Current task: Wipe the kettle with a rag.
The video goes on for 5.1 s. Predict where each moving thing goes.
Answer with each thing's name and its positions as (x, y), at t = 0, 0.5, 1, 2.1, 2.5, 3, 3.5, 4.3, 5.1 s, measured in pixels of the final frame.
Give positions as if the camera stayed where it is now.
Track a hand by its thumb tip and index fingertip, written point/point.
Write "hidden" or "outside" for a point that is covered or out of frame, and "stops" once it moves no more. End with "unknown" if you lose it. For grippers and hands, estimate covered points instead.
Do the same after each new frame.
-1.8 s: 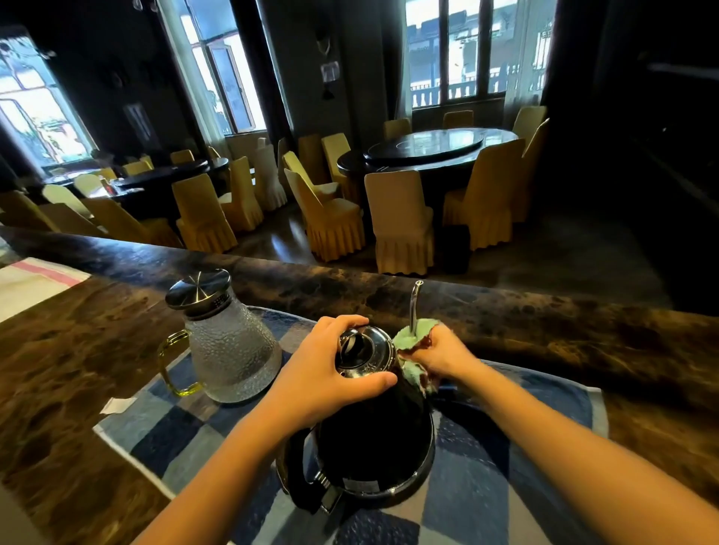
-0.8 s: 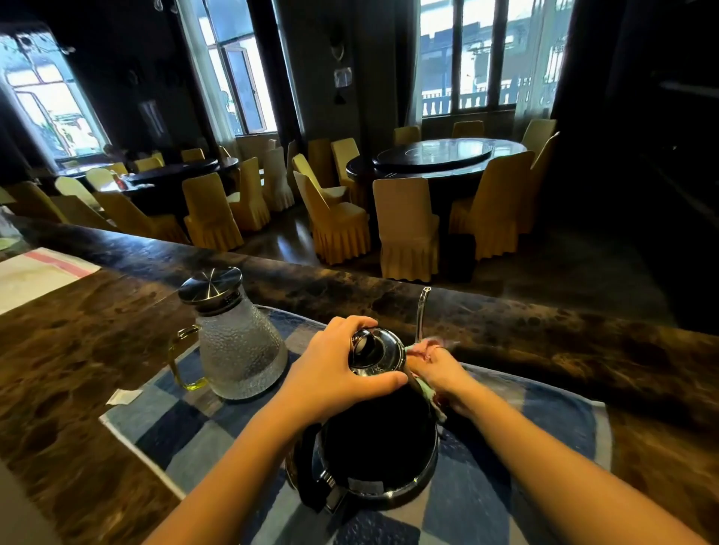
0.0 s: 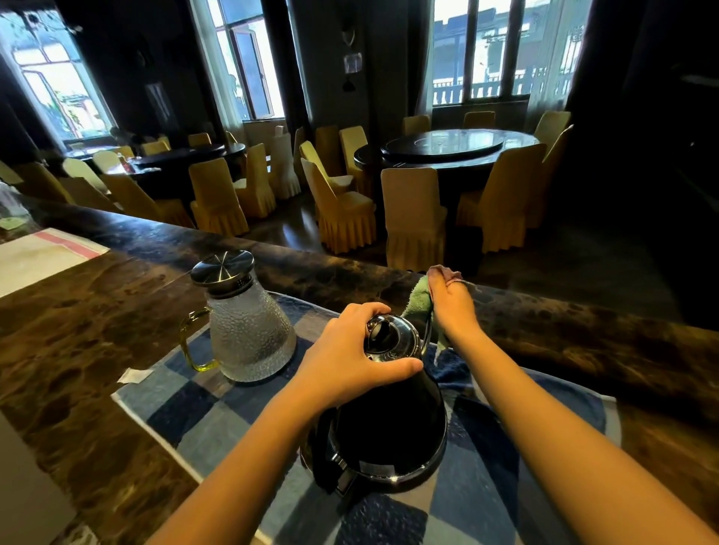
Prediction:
black gooseneck kettle: (388, 410) (389, 408) (391, 407) (393, 409) (389, 407) (384, 409) (384, 409) (390, 409) (354, 400)
green and pink rag: (421, 303) (435, 341) (446, 360) (406, 324) (432, 384) (441, 406) (426, 363) (439, 407) (399, 324)
left hand: (423, 363)/(394, 307) (422, 363)/(395, 306) (419, 366)/(397, 309) (421, 367)/(382, 300) (417, 364)/(387, 301) (415, 361)/(389, 302) (416, 359)/(393, 303) (421, 368)/(396, 313) (386, 378)/(398, 300)
right hand: (432, 267)/(419, 272) (408, 342)/(402, 350) (451, 342)/(419, 362) (406, 294)/(372, 308) (431, 377)/(420, 347) (438, 416)/(438, 387) (436, 367)/(419, 350) (437, 408)/(445, 372) (412, 330)/(391, 311)

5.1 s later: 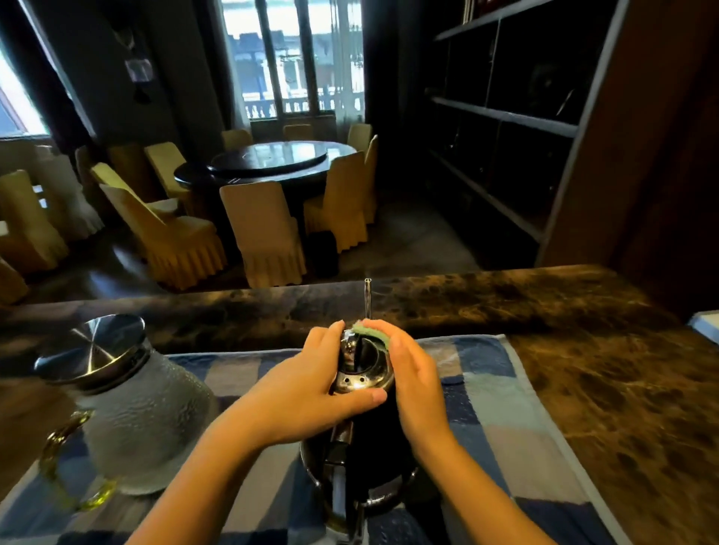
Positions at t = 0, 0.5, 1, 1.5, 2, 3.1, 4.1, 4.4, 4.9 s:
black gooseneck kettle: (359, 429) (340, 432) (338, 430) (331, 425) (331, 428) (329, 428) (331, 421) (326, 420) (327, 428)
green and pink rag: (372, 334) (375, 342) (355, 334) (348, 337) (345, 351) (325, 347) (308, 369) (313, 346) (319, 348)
left hand: (387, 391)/(357, 311) (374, 403)/(363, 334) (354, 408)/(343, 320) (325, 367)/(333, 330) (340, 365)/(344, 347) (328, 353)/(342, 341) (308, 384)/(307, 395) (308, 344)/(326, 350) (327, 349)/(349, 353)
right hand: (386, 335)/(360, 323) (385, 344)/(364, 332) (372, 315)/(341, 326) (357, 290)/(334, 307) (391, 263)/(368, 273) (340, 306)/(336, 297) (302, 369)/(322, 329) (307, 351)/(322, 335) (328, 342)/(321, 333)

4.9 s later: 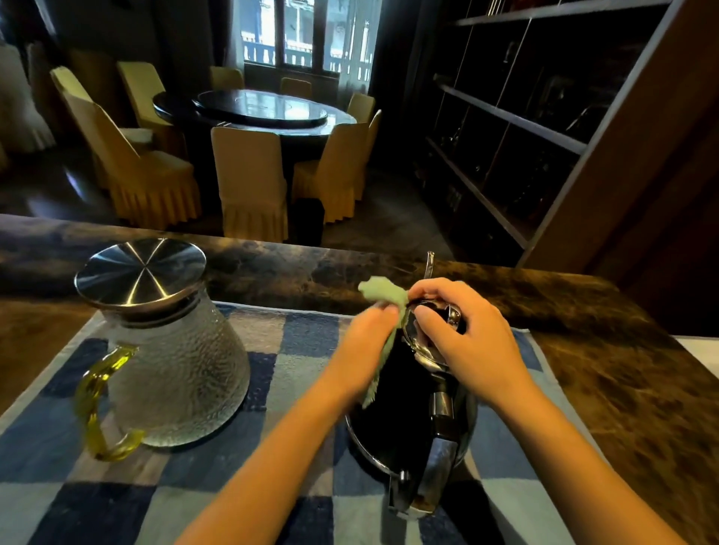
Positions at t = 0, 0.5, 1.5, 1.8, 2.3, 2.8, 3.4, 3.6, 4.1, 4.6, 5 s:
black gooseneck kettle: (413, 399) (412, 395) (426, 395) (424, 402) (429, 401) (428, 402) (423, 397) (426, 398) (423, 397) (420, 401) (431, 402)
green and pink rag: (384, 315) (394, 293) (358, 389) (374, 319) (386, 332) (380, 323) (373, 307) (359, 342) (352, 342) (365, 309) (385, 401)
left hand: (394, 317)/(415, 324) (401, 314)/(416, 326) (370, 376)/(383, 368) (389, 313)/(391, 297) (390, 308)/(383, 279) (382, 311)/(396, 284) (387, 302)/(406, 314) (373, 330)/(390, 338) (370, 324)/(381, 331) (390, 320)/(391, 335) (394, 391)/(415, 398)

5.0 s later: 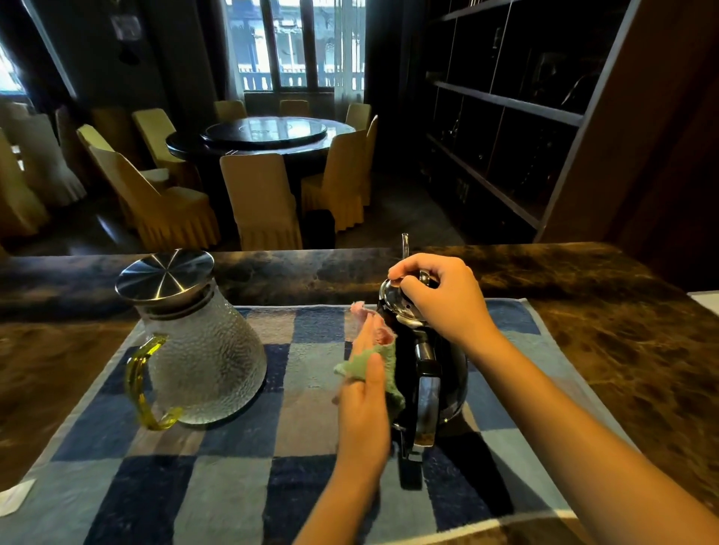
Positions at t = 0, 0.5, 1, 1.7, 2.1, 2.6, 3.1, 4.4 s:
black gooseneck kettle: (418, 360) (409, 354) (418, 358) (436, 360) stops
green and pink rag: (373, 360) (418, 402) (387, 419) (569, 284) (657, 286) (718, 301) (714, 324) outside
left hand: (378, 348)/(401, 356) (441, 384)/(424, 357) (387, 354)/(385, 399) (573, 176)/(534, 230) (640, 195)/(619, 234) (643, 284)/(643, 297) (678, 286)/(683, 303) outside/(715, 395)
right hand: (403, 277)/(387, 279) (401, 275)/(388, 281) (400, 278)/(387, 280) (576, 242)/(554, 236) (710, 319)/(666, 300) outside outside outside/(670, 390)

